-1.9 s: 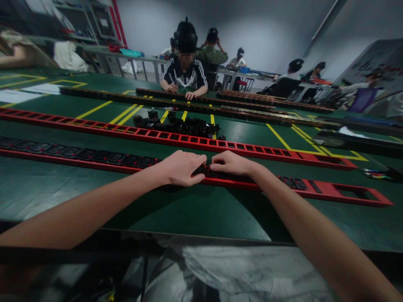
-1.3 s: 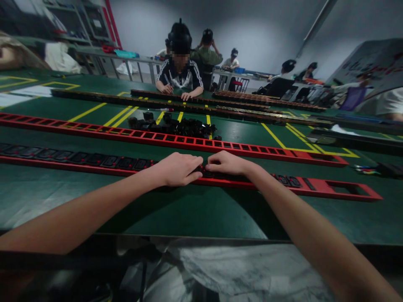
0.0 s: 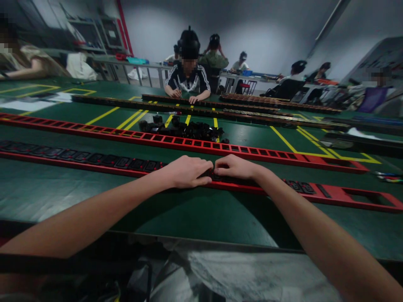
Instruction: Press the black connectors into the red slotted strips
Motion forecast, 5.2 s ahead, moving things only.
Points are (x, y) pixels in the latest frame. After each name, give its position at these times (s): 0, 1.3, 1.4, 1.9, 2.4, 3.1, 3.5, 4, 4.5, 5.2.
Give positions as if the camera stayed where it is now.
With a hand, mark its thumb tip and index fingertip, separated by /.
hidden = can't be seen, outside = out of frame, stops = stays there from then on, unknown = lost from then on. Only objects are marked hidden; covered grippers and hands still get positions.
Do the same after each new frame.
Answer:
red slotted strip filled with black connectors: (204, 176) (204, 176) (204, 176) (204, 179) (205, 178) (212, 177) stops
right hand: (213, 173)/(219, 176) (221, 173)/(221, 175) (221, 174)/(221, 175) (212, 170)/(220, 176) (208, 178)/(216, 176) (229, 193)/(227, 177) (210, 174)/(216, 176) stops

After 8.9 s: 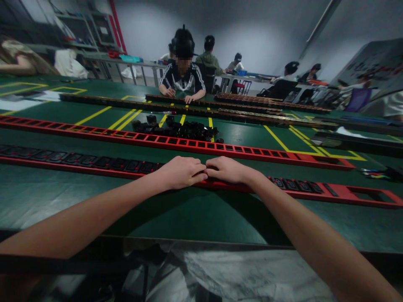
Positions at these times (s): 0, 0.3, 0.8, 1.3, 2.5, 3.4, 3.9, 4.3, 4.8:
red slotted strip filled with black connectors: (208, 179) (208, 179) (208, 179) (208, 179) (208, 179) (208, 179) (204, 177) (201, 174) (201, 173)
left hand: (206, 175)/(201, 174) (206, 175)/(201, 173) (206, 176)/(201, 174) (206, 176)/(201, 174) (206, 176)/(201, 174) (206, 176)/(200, 174) (198, 185)/(194, 173) (202, 180)/(199, 169) (202, 176)/(197, 167)
right hand: (204, 172)/(211, 175) (204, 172)/(211, 175) (204, 172)/(211, 175) (205, 172)/(211, 175) (204, 172)/(210, 175) (204, 172)/(211, 175) (203, 189)/(208, 175) (209, 184)/(213, 172) (211, 167)/(222, 170)

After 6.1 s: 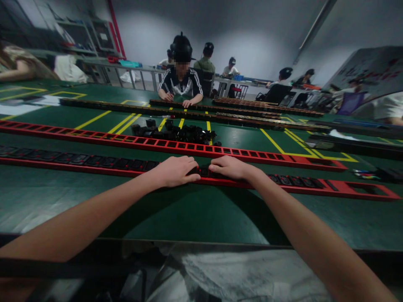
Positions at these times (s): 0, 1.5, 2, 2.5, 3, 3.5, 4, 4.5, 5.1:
red slotted strip filled with black connectors: (201, 176) (204, 176) (203, 175) (212, 177) stops
right hand: (208, 168)/(216, 174) (208, 170)/(209, 172) (200, 184)/(202, 171) (218, 188)/(219, 174) (212, 169)/(222, 172) stops

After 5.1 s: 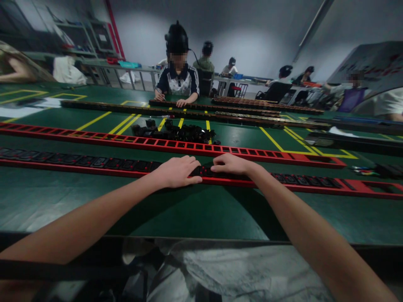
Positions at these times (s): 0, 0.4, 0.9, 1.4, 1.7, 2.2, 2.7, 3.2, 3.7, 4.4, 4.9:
left hand: (202, 179)/(199, 169) (203, 179)/(200, 168) (201, 179)/(199, 168) (198, 170)/(200, 167) stops

